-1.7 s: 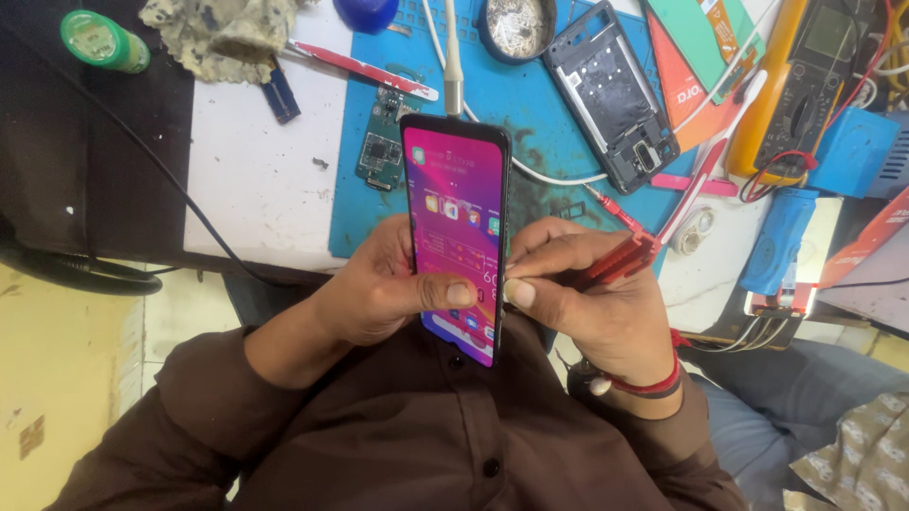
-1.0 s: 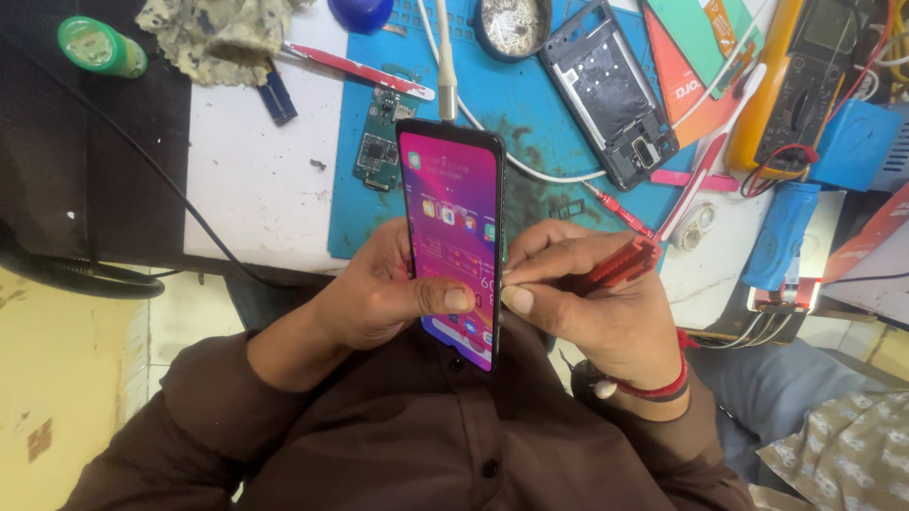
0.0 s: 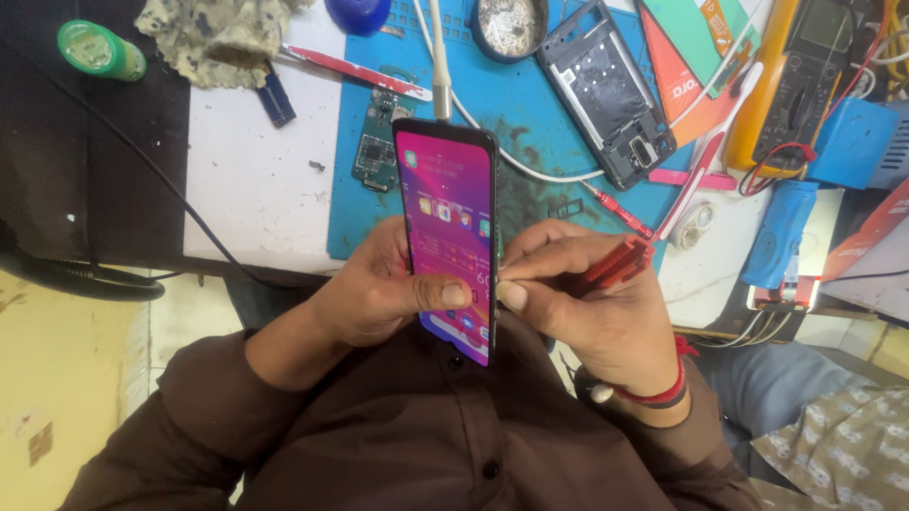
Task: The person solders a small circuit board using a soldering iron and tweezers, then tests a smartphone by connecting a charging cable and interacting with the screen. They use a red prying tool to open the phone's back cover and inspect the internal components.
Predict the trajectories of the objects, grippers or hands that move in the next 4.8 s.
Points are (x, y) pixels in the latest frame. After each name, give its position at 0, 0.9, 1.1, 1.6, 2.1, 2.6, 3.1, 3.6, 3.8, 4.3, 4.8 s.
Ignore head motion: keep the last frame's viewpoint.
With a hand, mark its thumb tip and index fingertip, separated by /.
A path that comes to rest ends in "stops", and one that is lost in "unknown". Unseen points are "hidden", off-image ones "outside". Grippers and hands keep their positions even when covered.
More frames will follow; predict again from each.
smartphone with exposed battery: (449, 238) (439, 225) (436, 223) (434, 221) (431, 220) (430, 221) (430, 222) (433, 225) stops
red utility knife: (614, 265) (634, 321) (623, 326) (642, 338) stops
white charging cable: (423, 26) (440, 50) (437, 47) (440, 46) (441, 46) (438, 48) stops
left hand: (462, 292)/(480, 275) (458, 281)/(478, 266) (460, 281)/(480, 260) (459, 280)/(477, 262) (459, 280)/(477, 256) (458, 279)/(474, 256) (460, 278)/(477, 250) (465, 283)/(481, 256) stops
right hand: (508, 297)/(505, 282) (569, 301)/(579, 268) (549, 308)/(561, 260) (533, 309)/(552, 292) (524, 305)/(546, 294) (518, 300)/(537, 294) (520, 302)/(540, 294) (530, 291)/(553, 286) (525, 294)/(545, 287) stops

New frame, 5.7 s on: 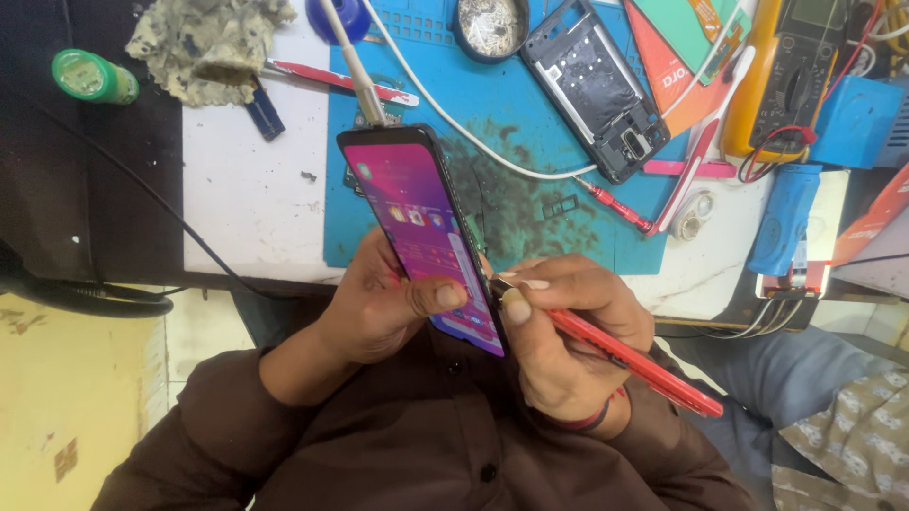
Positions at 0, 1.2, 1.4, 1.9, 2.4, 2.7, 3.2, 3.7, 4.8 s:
smartphone with exposed battery: (420, 238) (444, 215) (462, 228) (472, 243) (478, 268) stops
red utility knife: (616, 352) (710, 118) stops
black phone back frame: (595, 89) (595, 89) (595, 89) (590, 81) (530, 162) (356, 89) (385, 170) (388, 168) (456, 172)
white charging cable: (405, 64) (363, 74) (384, 95) (319, 96) stops
left hand: (455, 294)/(467, 269) (439, 311)/(440, 260) (446, 325)/(449, 285) (458, 284)/(456, 236) (512, 160)/(561, 79) (391, 131)/(417, 80) (271, 133)/(420, 91) (251, 131)/(436, 96) (322, 157)/(450, 125)
right hand: (513, 296)/(530, 291) (518, 239)/(510, 218) (521, 248)/(505, 231) (585, 173)/(663, 102) (567, 229)/(617, 149) (512, 189)/(528, 169) (481, 175)/(491, 165) (516, 190)/(553, 177) (468, 222)/(482, 222)

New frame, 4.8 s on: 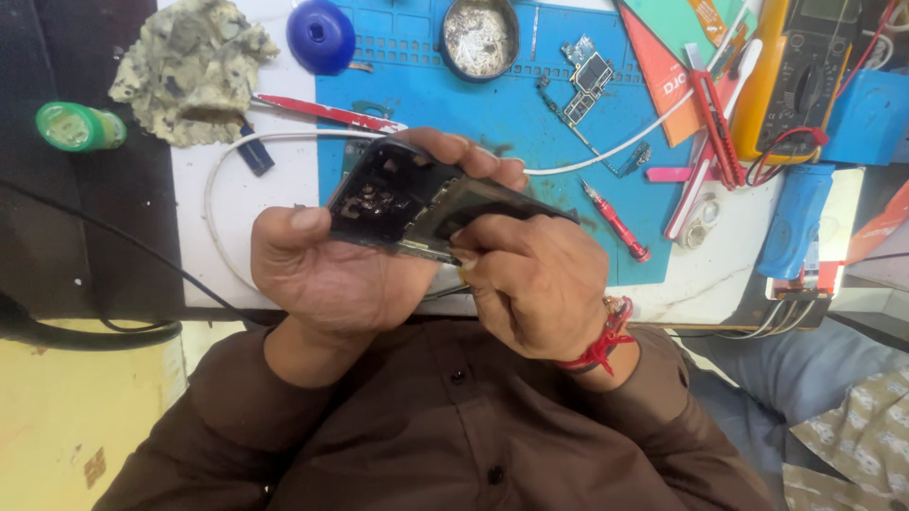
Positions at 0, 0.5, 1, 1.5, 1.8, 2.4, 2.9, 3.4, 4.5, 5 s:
black phone back frame: (447, 206) (457, 159) (408, 120) (391, 172) (396, 241) (410, 252) (420, 251) (423, 248) (433, 228) (437, 228)
left hand: (305, 208)/(436, 168) (340, 236)/(481, 172) (345, 240)/(486, 161) (341, 238)/(467, 146) (334, 250)/(465, 159) (337, 234)/(463, 158) (362, 222)/(477, 166) (361, 227)/(473, 159) (373, 211)/(472, 149) (377, 209)/(474, 146)
right hand: (461, 255)/(474, 260) (462, 278)/(472, 292) (461, 285)/(460, 280) (455, 292)/(453, 283) (463, 295)/(449, 293) (452, 289)/(476, 261) (463, 303)/(452, 275) (449, 300)/(462, 291) (464, 298)/(469, 279) (467, 289)/(468, 282)

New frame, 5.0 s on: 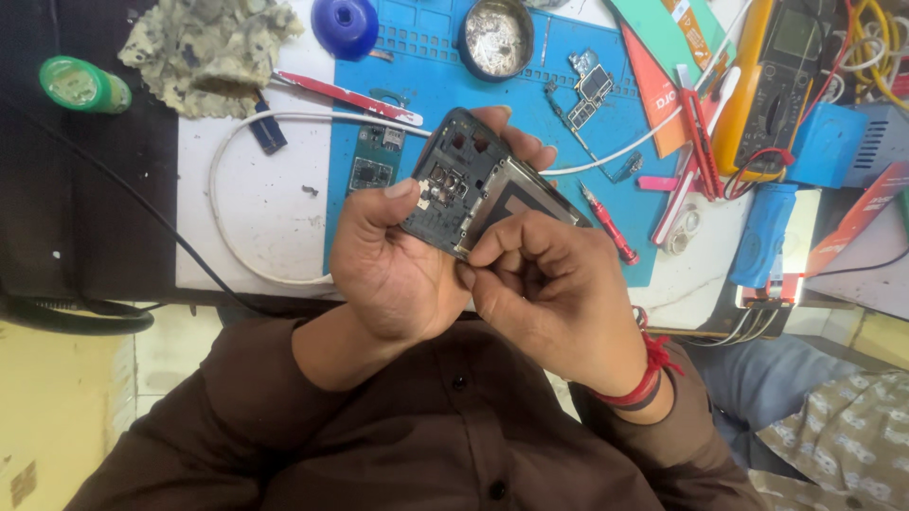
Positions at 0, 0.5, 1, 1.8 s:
black phone back frame: (490, 192) (490, 187) (503, 181) (495, 151)
left hand: (402, 188)/(497, 132) (389, 166)/(495, 103) (375, 130)/(477, 104) (452, 182)/(443, 158)
right hand: (479, 276)/(481, 267) (486, 281)/(509, 253) (535, 252)/(553, 235) (658, 212)/(685, 199)

